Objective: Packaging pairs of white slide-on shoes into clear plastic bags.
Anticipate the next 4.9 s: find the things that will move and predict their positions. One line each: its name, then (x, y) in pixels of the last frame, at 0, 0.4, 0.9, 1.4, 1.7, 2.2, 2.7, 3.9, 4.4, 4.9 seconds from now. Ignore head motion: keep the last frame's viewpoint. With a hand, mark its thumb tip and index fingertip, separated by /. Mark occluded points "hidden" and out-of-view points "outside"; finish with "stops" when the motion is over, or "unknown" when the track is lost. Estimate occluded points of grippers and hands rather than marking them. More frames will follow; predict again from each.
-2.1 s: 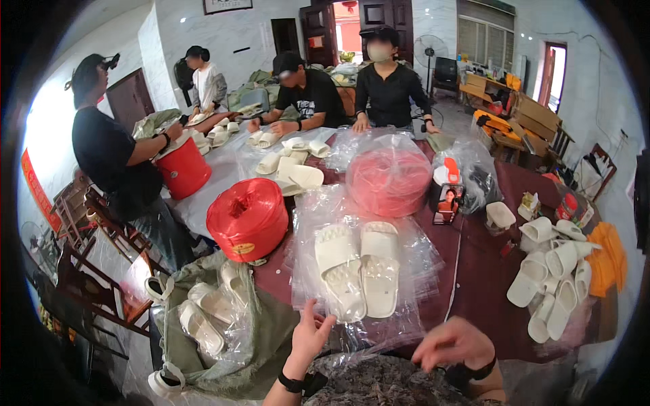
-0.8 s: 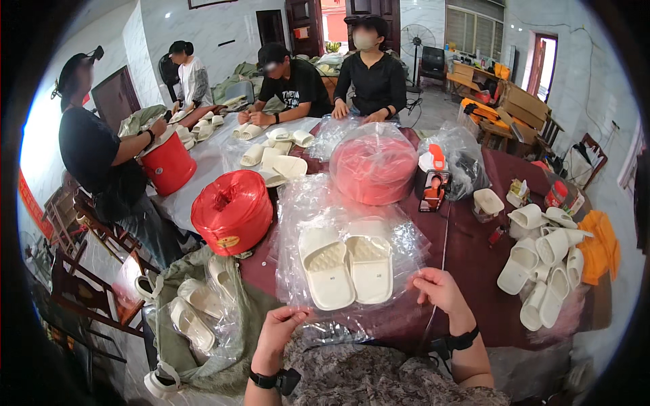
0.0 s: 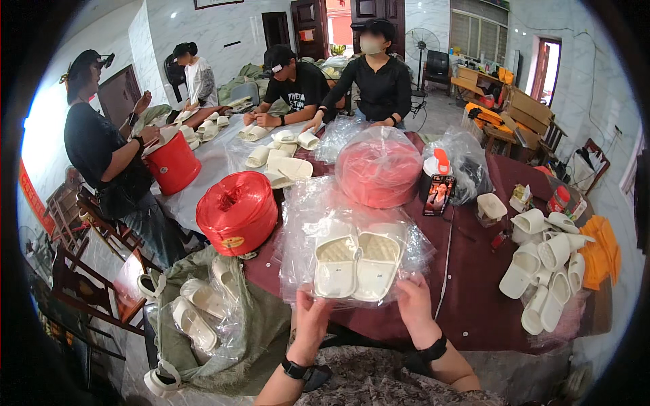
pair of white slides in a clear plastic bag: (356, 264) (359, 267) (305, 251) (163, 312) (169, 311) (200, 306) (194, 310) (205, 327) stops
left hand: (323, 298)/(313, 282) (335, 294)/(320, 279) (267, 297)/(275, 284) (172, 334)/(147, 333) (188, 334)/(173, 332) (201, 329)/(210, 331) (225, 300)/(196, 282) (210, 238)/(198, 226) (246, 182)/(225, 180) (245, 187)/(234, 188)
right hand: (398, 281)/(409, 279) (367, 317)/(382, 316) (378, 290)/(380, 273) (380, 306)/(380, 284) (379, 304)/(380, 283) (380, 304)/(381, 283) (379, 304)/(380, 283) (375, 304)/(379, 283) (374, 308)/(379, 287) (372, 309)/(376, 288)

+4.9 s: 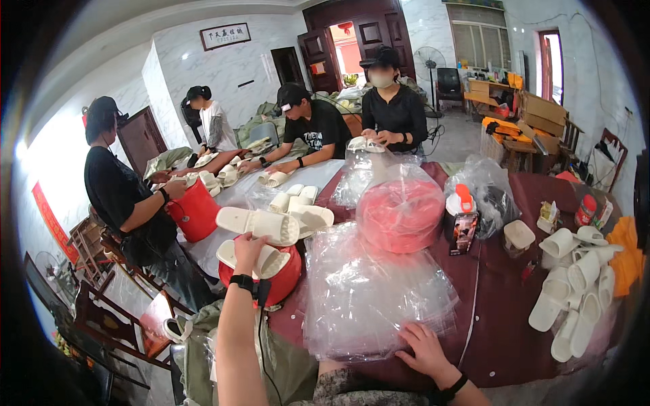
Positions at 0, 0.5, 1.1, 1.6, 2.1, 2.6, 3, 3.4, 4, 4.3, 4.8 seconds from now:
pair of white slides: (257, 240) (272, 273) (383, 286) (377, 292) (369, 289) (390, 286) (423, 304) (380, 333) (398, 329) (374, 371) (415, 345)
clear plastic bag: hidden hidden (364, 303) (372, 325) (362, 321) (346, 316) (349, 301) (352, 285) (342, 288) (359, 290) (346, 288)
left hand: (265, 240)/(254, 240) (243, 255)/(259, 253) (382, 298)/(374, 285) (369, 322)/(359, 309) (360, 356)/(337, 328) (353, 354)/(349, 328) (371, 329)/(364, 293) (363, 338)/(362, 310) (335, 332)/(326, 306) (354, 329)/(344, 301) (333, 335)/(340, 313)
right hand: (397, 355)/(401, 334) (368, 358)/(370, 326) (359, 373)/(355, 346) (404, 336)/(411, 331) (361, 297)/(381, 279) (401, 291)/(401, 281) (444, 306)/(441, 290) (393, 332)/(396, 319) (414, 325)/(412, 314) (394, 364)/(386, 351) (422, 344)/(422, 336)

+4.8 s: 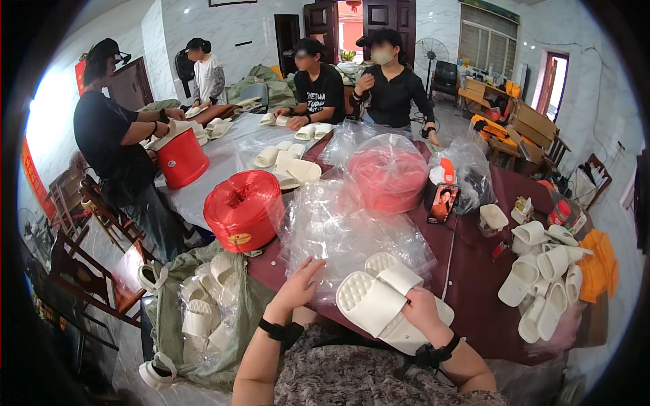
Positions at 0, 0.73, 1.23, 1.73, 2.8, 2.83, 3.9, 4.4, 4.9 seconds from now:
pair of white slides: (391, 302) (395, 310) (392, 312) (381, 318) (386, 306) (385, 304) (366, 247) (361, 260) (379, 278)
clear plastic bag: (330, 239) (329, 234) (326, 236) (321, 238) (329, 245) (330, 246) (360, 251) (359, 264) (379, 285)
left hand: (313, 284)/(322, 262) (320, 285)/(329, 261) (334, 280)/(338, 264) (331, 269)/(336, 254) (352, 294)/(361, 275) (353, 293)/(362, 274) (375, 331)/(397, 316) (348, 303)/(332, 282) (357, 307)/(340, 285)
right hand: (399, 301)/(399, 294) (403, 315)/(406, 312) (400, 320)/(403, 316) (391, 320)/(394, 316) (390, 314)/(393, 306) (391, 313)/(394, 306) (370, 257)/(378, 247) (363, 298)/(376, 269) (378, 361)/(373, 342)

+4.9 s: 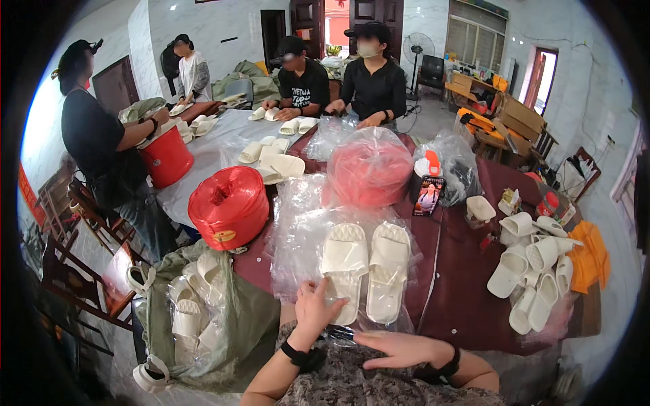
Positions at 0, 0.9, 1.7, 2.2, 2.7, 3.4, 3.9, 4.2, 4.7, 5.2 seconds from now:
pair of white slides: (365, 272) (355, 284) (334, 295) (196, 265) (197, 300) (197, 299) (186, 301) (195, 300) (195, 298) (207, 286)
clear plastic bag: (365, 279) (357, 291) (336, 306) (198, 275) (197, 305) (198, 305) (187, 307) (197, 306) (197, 304) (209, 289)
left hand: (344, 302)/(325, 281) (325, 321)/(326, 309) (342, 336)/(345, 316) (233, 317)/(193, 293) (204, 332)/(185, 310) (215, 340)/(185, 317) (207, 363)/(203, 341) (210, 349)/(204, 352) (220, 343)/(199, 331) (228, 310)/(223, 297)
right hand: (367, 356)/(362, 337) (387, 302)/(396, 296) (349, 332)/(347, 320) (363, 282)/(366, 256) (359, 292)/(364, 261) (356, 294)/(362, 263) (352, 296)/(359, 265) (355, 296)/(360, 265) (358, 294)/(364, 263) (362, 295)/(368, 265)

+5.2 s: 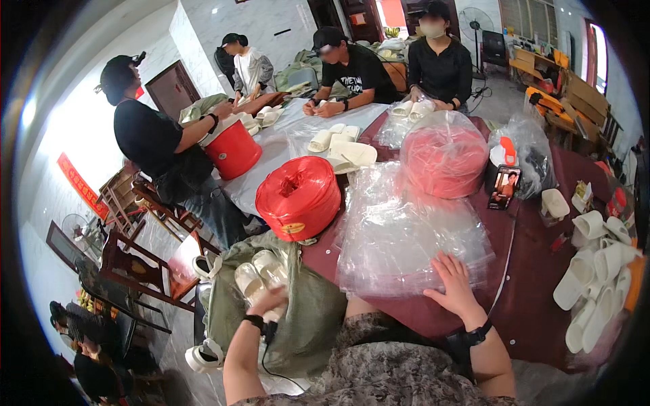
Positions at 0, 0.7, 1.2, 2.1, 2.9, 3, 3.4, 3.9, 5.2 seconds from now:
pair of white slides: (263, 281) (254, 295) (250, 291) stops
clear plastic bag: (264, 285) (256, 303) (251, 297) stops
pair of white slides: hidden hidden (226, 121) (268, 179) (260, 161) (241, 171) (266, 180) (409, 239) (396, 244)
left hand: (284, 304)/(280, 291) (302, 306)/(300, 299) (291, 322)/(291, 317) (294, 188)/(276, 171) (246, 171)/(243, 165) (235, 165)/(233, 159) (231, 169)/(229, 152) (428, 234)/(415, 203) (344, 265)/(325, 245)
right hand: (422, 293)/(430, 261) (420, 293)/(427, 262) (420, 292)/(427, 260) (417, 294)/(425, 263) (413, 295)/(421, 263) (413, 295)/(422, 263) (410, 291)/(420, 259) (541, 244)/(548, 244) (492, 359)/(493, 353)

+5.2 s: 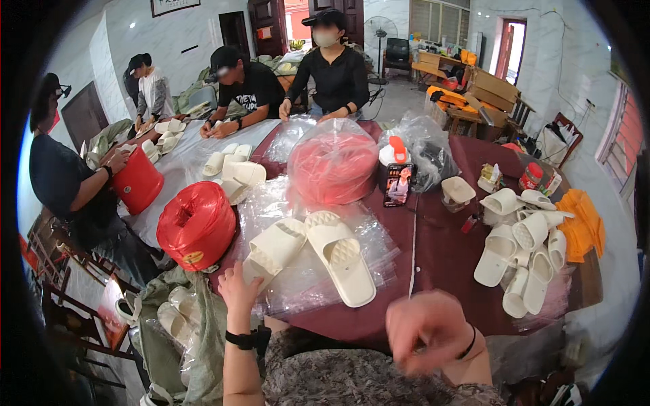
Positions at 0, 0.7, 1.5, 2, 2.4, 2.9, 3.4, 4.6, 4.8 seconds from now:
pair of white slides: (307, 256) (311, 265) (312, 261) (308, 262) (314, 265) (388, 267) (388, 277) (300, 344) (313, 320)
clear plastic bag: (315, 249) (315, 249) (315, 249) (315, 249) (315, 249) (315, 249) (315, 249) (302, 239) (298, 238)
left hand: (261, 281)/(241, 264) (280, 291)/(262, 284) (290, 292)/(277, 280) (292, 293)/(280, 282) (287, 294)/(274, 279) (313, 299)/(305, 272) (309, 310)/(308, 296) (280, 266)/(303, 269) (279, 271)/(294, 267)
right hand: (402, 354)/(403, 349) outside (326, 286)/(338, 265) (306, 265)/(319, 249) (315, 259)/(331, 260) (409, 260)/(408, 260) (409, 270)/(404, 273) (334, 330)/(319, 316) (337, 312)/(336, 302)

